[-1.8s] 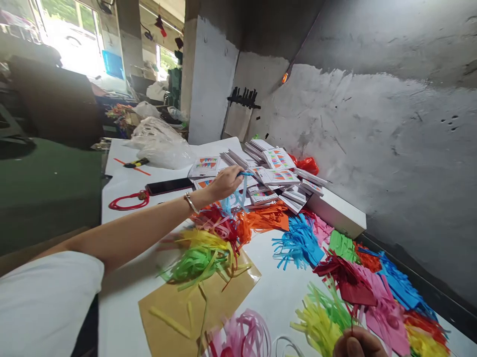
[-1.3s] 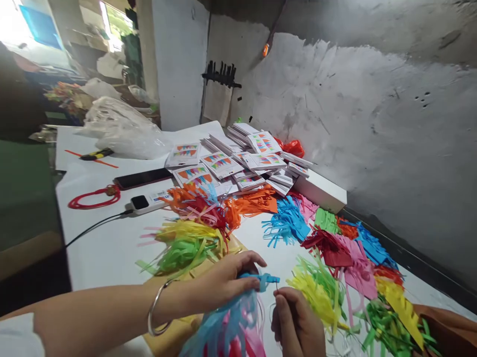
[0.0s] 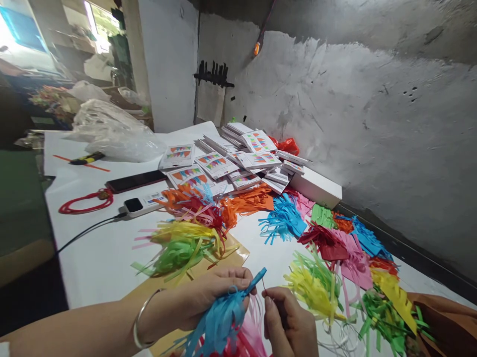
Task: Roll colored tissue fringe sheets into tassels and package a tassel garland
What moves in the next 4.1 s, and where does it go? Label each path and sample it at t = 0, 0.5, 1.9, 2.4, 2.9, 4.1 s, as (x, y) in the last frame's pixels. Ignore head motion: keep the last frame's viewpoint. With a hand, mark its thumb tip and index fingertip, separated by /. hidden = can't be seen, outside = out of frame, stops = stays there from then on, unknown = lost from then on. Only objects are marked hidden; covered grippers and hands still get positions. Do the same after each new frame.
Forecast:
blue tissue tassel: (221, 317) (224, 327) (200, 340) stops
orange tissue tassel: (226, 212) (226, 212) (235, 296) (236, 319) (228, 321) (229, 325)
needle with white string: (264, 285) (256, 288) hidden (280, 282) (275, 286) (266, 287)
left hand: (252, 284)/(245, 290) (257, 295)/(247, 301) (267, 269)/(269, 273) (270, 284)/(270, 292) (266, 284)/(262, 302) (274, 291)/(260, 311)
right hand: (269, 298)/(260, 301) (261, 297)/(259, 285) unknown

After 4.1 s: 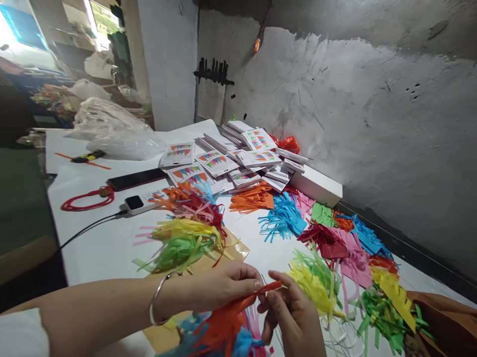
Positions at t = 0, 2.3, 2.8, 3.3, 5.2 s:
orange tissue tassel: (227, 320) (247, 333) stops
green tissue tassel: (176, 252) (217, 320) (219, 319) (219, 327) hidden
yellow tissue tassel: (186, 230) (174, 331) (177, 331) (179, 337) (159, 322)
pink tissue tassel: hidden (193, 245) (193, 245) (193, 245) (218, 312)
left hand: (272, 288)/(258, 308) (259, 290)/(253, 284) (258, 288)/(253, 282) (254, 292)/(252, 293) (243, 287)/(236, 297)

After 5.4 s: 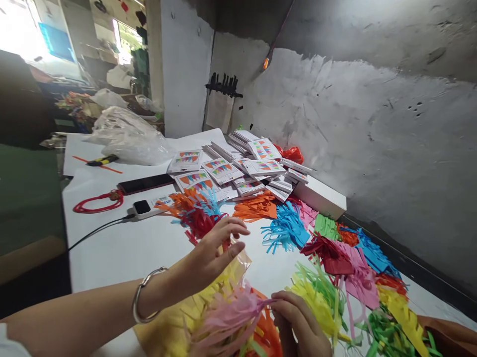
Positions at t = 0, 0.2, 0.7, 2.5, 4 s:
yellow tissue tassel: (184, 340) (191, 348) (214, 324) (190, 351) (237, 319)
pink tissue tassel: (231, 336) (238, 346) (242, 311) (223, 338) (212, 329)
needle with white string: hidden hidden (327, 299) (271, 305) hidden
left hand: (244, 245)/(250, 241) (277, 309)/(273, 324) (265, 277)/(260, 287) (264, 299)/(260, 315) (262, 279)/(258, 289)

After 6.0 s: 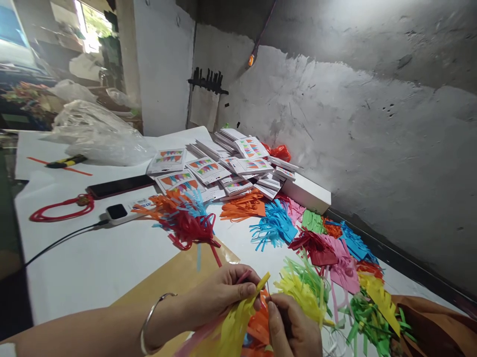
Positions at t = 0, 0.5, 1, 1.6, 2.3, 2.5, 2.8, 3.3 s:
yellow tissue tassel: (237, 322) (237, 321) (232, 329) (229, 351) (244, 326) stops
pink tissue tassel: (200, 339) (201, 336) (196, 343) (209, 337) (224, 329) (219, 335) stops
left hand: (260, 289)/(260, 294) (259, 290)/(259, 293) (262, 298)/(253, 310) (256, 320)/(258, 328) (260, 287)/(271, 287) (262, 287)/(272, 285) (254, 281)/(268, 267) (255, 279)/(264, 258)

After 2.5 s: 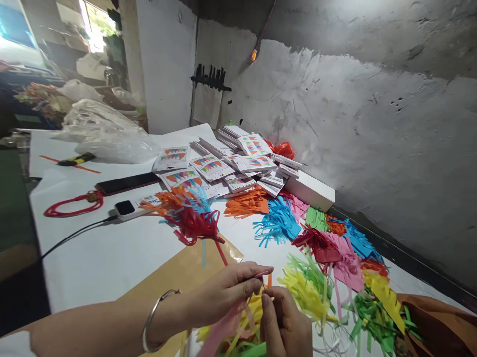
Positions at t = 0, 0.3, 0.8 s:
left hand: (266, 282)/(275, 280) (258, 276)/(271, 263) (259, 274)/(267, 254)

